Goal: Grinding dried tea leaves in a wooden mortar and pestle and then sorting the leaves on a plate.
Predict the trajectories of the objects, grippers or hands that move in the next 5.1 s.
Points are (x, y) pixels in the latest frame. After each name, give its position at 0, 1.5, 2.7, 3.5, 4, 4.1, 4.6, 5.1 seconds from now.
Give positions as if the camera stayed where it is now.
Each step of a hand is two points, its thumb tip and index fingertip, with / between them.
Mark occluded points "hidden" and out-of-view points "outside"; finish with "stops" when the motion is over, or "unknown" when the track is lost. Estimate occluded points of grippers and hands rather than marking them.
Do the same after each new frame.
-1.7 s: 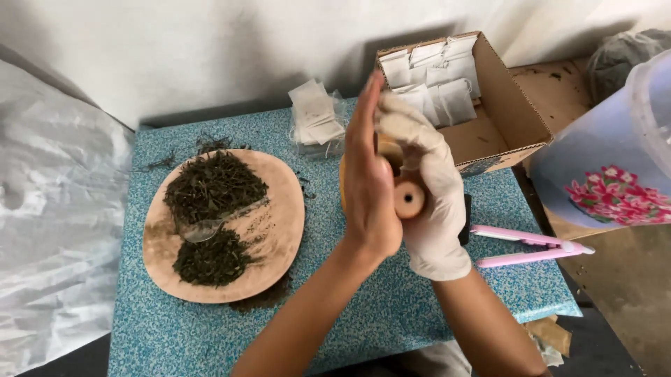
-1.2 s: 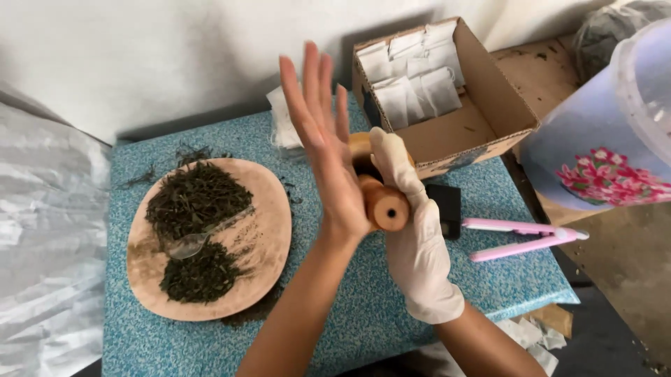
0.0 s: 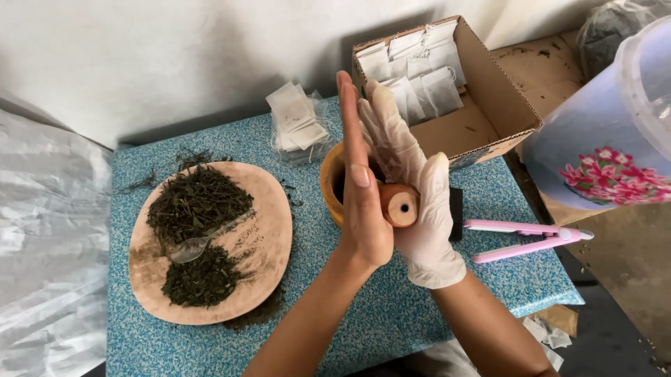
wooden pestle: (390, 200) (379, 160) (381, 169) (406, 154) (397, 161) (419, 151) (440, 170) (368, 173)
wooden mortar: (359, 185) (368, 190) (373, 194) (375, 192) (372, 185) stops
left hand: (358, 176)/(343, 91) (398, 226)/(312, 175) (394, 232)/(321, 177) (391, 231)/(320, 176) (391, 226)/(318, 169) (389, 227)/(317, 168) stops
right hand: (386, 193)/(366, 112) (393, 151)/(381, 161) (390, 180)/(390, 180) (420, 190)/(417, 156) (421, 178)/(441, 172) (464, 165)/(469, 169) (419, 188)/(459, 190) (367, 163)/(348, 184)

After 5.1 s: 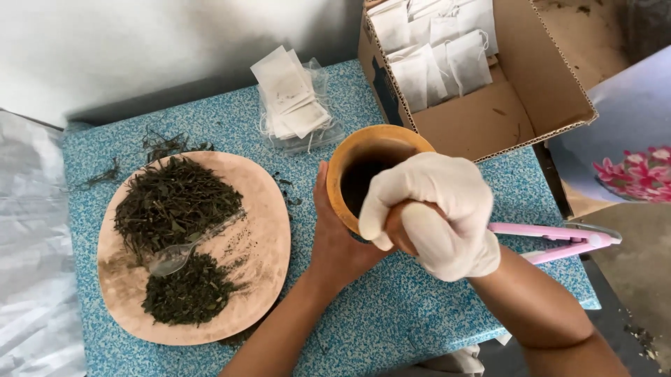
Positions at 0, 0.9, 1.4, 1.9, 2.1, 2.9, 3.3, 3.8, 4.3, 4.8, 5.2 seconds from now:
wooden pestle: (401, 215) (440, 152) (435, 147) (422, 208) (407, 206) (415, 181) (419, 166) (386, 184) (434, 191) (454, 185) (423, 163)
left hand: (402, 241)/(320, 169) (405, 239)/(320, 168) (412, 235)/(321, 172) (409, 236)/(320, 163) (411, 237)/(321, 164) (409, 235)/(322, 167) (411, 237)/(325, 169) (412, 232)/(335, 158) (410, 242)/(323, 174) (408, 243)/(329, 172) (409, 241)/(324, 173)
right hand: (398, 198)/(373, 232) (469, 69)/(444, 120) (519, 47)/(476, 70) (435, 218)/(397, 228) (404, 180)/(378, 212) (411, 191)/(399, 187) (438, 130)/(423, 171) (377, 158)/(367, 201) (452, 198)/(436, 205) (595, 166)/(496, 210) (450, 101)/(415, 158)

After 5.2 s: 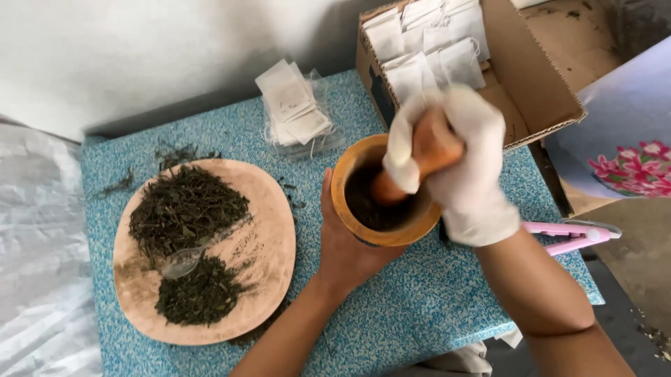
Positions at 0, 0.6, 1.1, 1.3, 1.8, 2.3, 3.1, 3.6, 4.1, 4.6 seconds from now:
wooden pestle: (414, 162) (460, 150) (477, 162) (473, 169) (360, 231) (428, 169) (419, 190) (439, 178) (430, 183) (441, 177)
left hand: (409, 241)/(325, 178) (408, 242)/(325, 179) (408, 241)/(325, 179) (408, 243)/(325, 179) (408, 251)/(338, 184) (413, 241)/(327, 173) (412, 237)/(330, 169) (409, 239)/(328, 170) (408, 237)/(331, 168) (406, 239)/(327, 172)
right hand: (435, 105)/(406, 158) (537, 92)/(507, 131) (575, 123)/(529, 168) (478, 202)/(498, 182) (318, 282)/(327, 258) (448, 90)/(432, 148) (463, 155)/(438, 184) (477, 117)/(449, 189) (464, 196)/(422, 199) (498, 184)/(465, 211)

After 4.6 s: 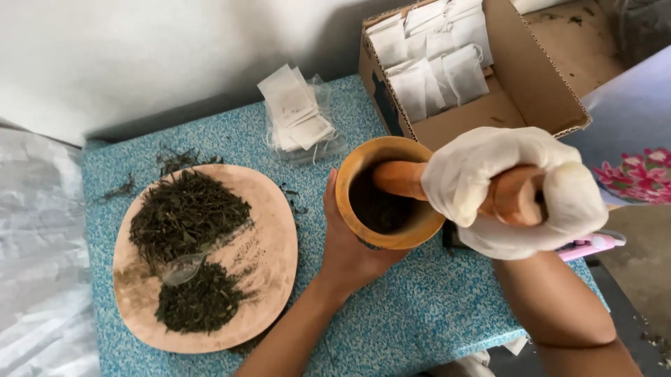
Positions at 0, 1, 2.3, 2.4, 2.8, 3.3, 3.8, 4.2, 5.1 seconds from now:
wooden pestle: (449, 185) (471, 184) (423, 187) (423, 187) (436, 173) (424, 179) (410, 193) (441, 160) (440, 207)
right hand: (508, 193)/(473, 220) (553, 220)/(483, 222) (427, 144)/(413, 197) (427, 137)/(414, 199) (438, 144)/(424, 183) (443, 190)/(417, 191) (418, 136)/(399, 204) (482, 70)/(452, 117) (521, 190)/(474, 206)

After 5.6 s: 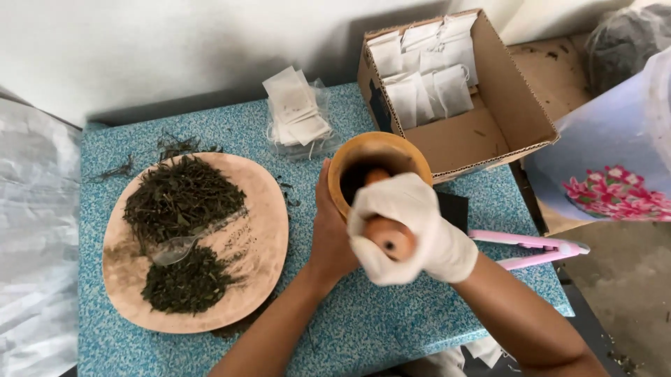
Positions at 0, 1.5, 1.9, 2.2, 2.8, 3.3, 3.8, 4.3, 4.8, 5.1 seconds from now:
wooden pestle: (383, 209) (371, 212) (333, 163) (379, 151) (416, 205) (354, 190) (396, 143) (425, 163) (416, 204) (427, 196)
left hand: (388, 231)/(318, 162) (376, 216)/(321, 165) (397, 233)/(340, 168) (397, 232)/(324, 164) (401, 232)/(326, 162) (333, 191)/(318, 183) (398, 234)/(324, 167) (400, 233)/(326, 168) (402, 232)/(326, 165) (400, 231)/(324, 162)
right hand: (357, 226)/(361, 216) (335, 242)/(317, 237) (288, 116)/(279, 120) (344, 73)/(324, 82) (452, 237)/(420, 247) (293, 183)/(305, 196) (380, 70)/(367, 88) (461, 101)/(447, 107) (438, 228)/(441, 229) (450, 164)/(418, 213)

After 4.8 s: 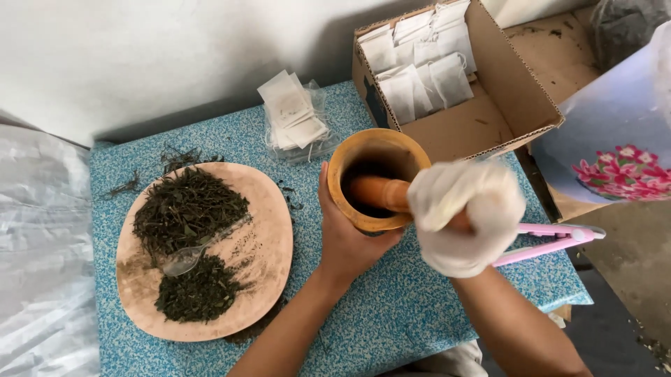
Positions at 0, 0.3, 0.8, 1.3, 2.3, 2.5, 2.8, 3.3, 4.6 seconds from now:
wooden pestle: (409, 199) (415, 190) (404, 158) (402, 184) (410, 184) (413, 175) (410, 179) (416, 149) (399, 159)
right hand: (433, 221)/(435, 222) (435, 156)/(409, 208) (449, 70)/(448, 119) (471, 193)/(419, 204) (460, 115)/(427, 165) (444, 162)/(442, 181) (426, 184)/(420, 183) (480, 83)/(457, 116) (446, 113)/(457, 163)

